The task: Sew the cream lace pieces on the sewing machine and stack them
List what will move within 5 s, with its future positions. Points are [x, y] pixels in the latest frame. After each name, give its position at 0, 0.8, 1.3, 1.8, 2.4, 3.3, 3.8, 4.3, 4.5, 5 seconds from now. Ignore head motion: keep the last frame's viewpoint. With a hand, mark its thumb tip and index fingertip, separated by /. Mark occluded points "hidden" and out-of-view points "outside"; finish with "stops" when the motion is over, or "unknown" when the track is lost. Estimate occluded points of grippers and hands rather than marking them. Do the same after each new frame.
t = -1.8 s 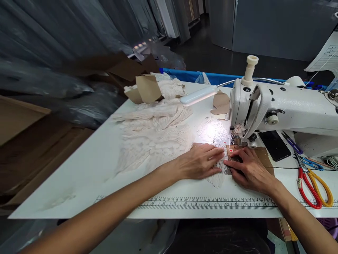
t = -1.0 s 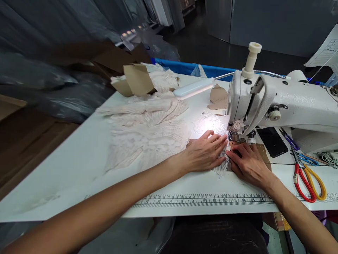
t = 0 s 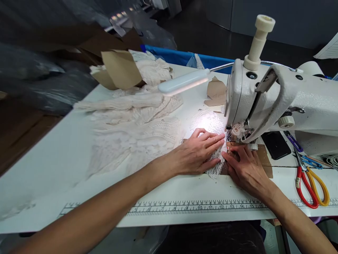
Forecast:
cream fringed lace piece: [217, 155] [219, 154] [218, 152] [219, 153] [218, 145] [216, 137] [215, 136] [215, 140] stops
left hand: [220, 158]/[223, 147] [222, 156]/[224, 145] [223, 157]/[226, 143] [224, 157]/[226, 145] [223, 153]/[224, 144] [215, 120]/[212, 122] [220, 154]/[216, 155] [218, 145]/[215, 150] [217, 142]/[215, 147] [219, 145]/[225, 144]
right hand: [230, 163]/[222, 154] [229, 159]/[224, 152] [229, 158]/[224, 152] [229, 159]/[225, 152] [229, 156]/[224, 145] [262, 203]/[254, 182] unknown

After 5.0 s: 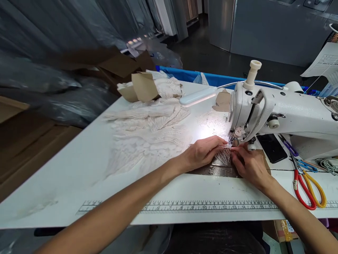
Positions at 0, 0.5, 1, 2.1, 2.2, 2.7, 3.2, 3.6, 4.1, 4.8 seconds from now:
cream fringed lace piece: [221, 144] [222, 142] [222, 143] [221, 145] [221, 146] [220, 143] [219, 140] [219, 137] [218, 135] [217, 134]
left hand: [222, 147]/[227, 147] [221, 153]/[228, 151] [225, 159]/[226, 160] [224, 160]/[221, 164] [223, 160]/[221, 164] [223, 166]/[222, 163] [223, 166]/[226, 159] [222, 164]/[227, 155] [222, 162]/[226, 150] [224, 161]/[228, 144]
right hand: [232, 154]/[229, 150] [232, 167]/[225, 161] [234, 166]/[228, 166] [234, 161]/[226, 155] [235, 161]/[226, 155] [235, 159]/[226, 153] [233, 157]/[225, 149] [233, 158]/[227, 149] [233, 157]/[226, 148] [237, 151]/[236, 146]

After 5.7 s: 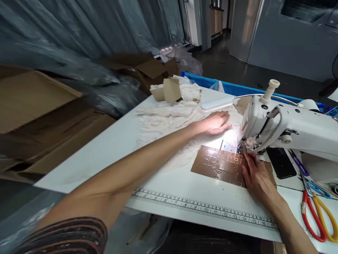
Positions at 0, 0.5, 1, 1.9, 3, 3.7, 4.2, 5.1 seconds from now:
cream fringed lace piece: hidden [183, 143] [182, 149] [225, 209] [236, 167] [235, 167] [234, 167] [222, 167]
right hand: [244, 166]/[243, 152] [240, 172]/[237, 158] [239, 171]/[237, 159] [228, 207]/[221, 201] [253, 160]/[255, 167] [256, 155]/[257, 165] unknown

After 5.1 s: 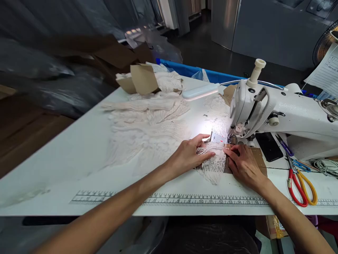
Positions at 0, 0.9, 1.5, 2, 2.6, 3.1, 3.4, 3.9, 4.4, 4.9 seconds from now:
cream fringed lace piece: [213, 158] [212, 159] [210, 158] [210, 158] [209, 158] [210, 158] [212, 158] [214, 160] [218, 154] [218, 154]
left hand: [214, 152]/[211, 138] [213, 153]/[209, 142] [211, 149]/[208, 140] [207, 148]/[208, 140] [223, 163]/[223, 155] [225, 170]/[220, 153] [223, 167]/[223, 153] [220, 160]/[221, 151] [222, 152]/[225, 145] [222, 149]/[227, 146]
right hand: [231, 158]/[223, 150] [230, 162]/[221, 152] [230, 169]/[218, 161] [231, 168]/[218, 161] [230, 168]/[219, 162] [230, 168]/[219, 161] [229, 168]/[219, 161] [229, 168]/[219, 161] [230, 162]/[221, 155] [231, 162]/[221, 154]

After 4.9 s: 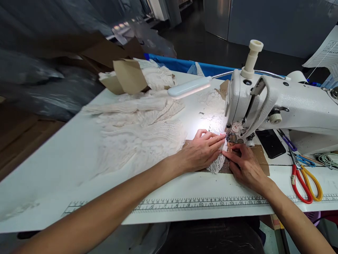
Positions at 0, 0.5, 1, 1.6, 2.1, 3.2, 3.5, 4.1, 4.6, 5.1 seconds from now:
cream fringed lace piece: [217, 153] [217, 151] [217, 151] [218, 151] [218, 144] [216, 144] [217, 143] [219, 140] stops
left hand: [221, 149]/[226, 144] [220, 149]/[225, 145] [219, 149]/[224, 146] [222, 149]/[226, 148] [223, 143]/[223, 142] [217, 147]/[217, 151] [215, 144]/[218, 147] [223, 154]/[222, 156] [221, 156]/[221, 160] [222, 157]/[222, 161]
right hand: [231, 161]/[220, 153] [232, 160]/[221, 152] [232, 159]/[222, 152] [233, 160]/[222, 152] [229, 154]/[223, 143] [228, 162]/[221, 156] [230, 162]/[223, 152] [233, 171]/[222, 161] [234, 153]/[226, 145] [234, 152]/[226, 145]

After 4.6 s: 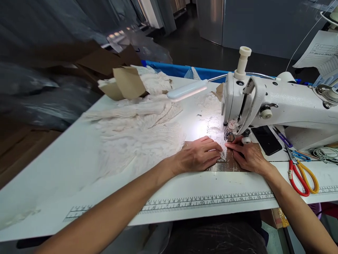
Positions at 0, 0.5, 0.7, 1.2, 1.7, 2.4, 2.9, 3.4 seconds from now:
cream fringed lace piece: [216, 140] [217, 139] [217, 139] [216, 137] [213, 136] [214, 133] stops
left hand: [220, 154]/[220, 158] [221, 156]/[221, 159] [220, 156]/[221, 160] [219, 161]/[220, 159] [217, 158]/[222, 153] [217, 156]/[223, 147] stops

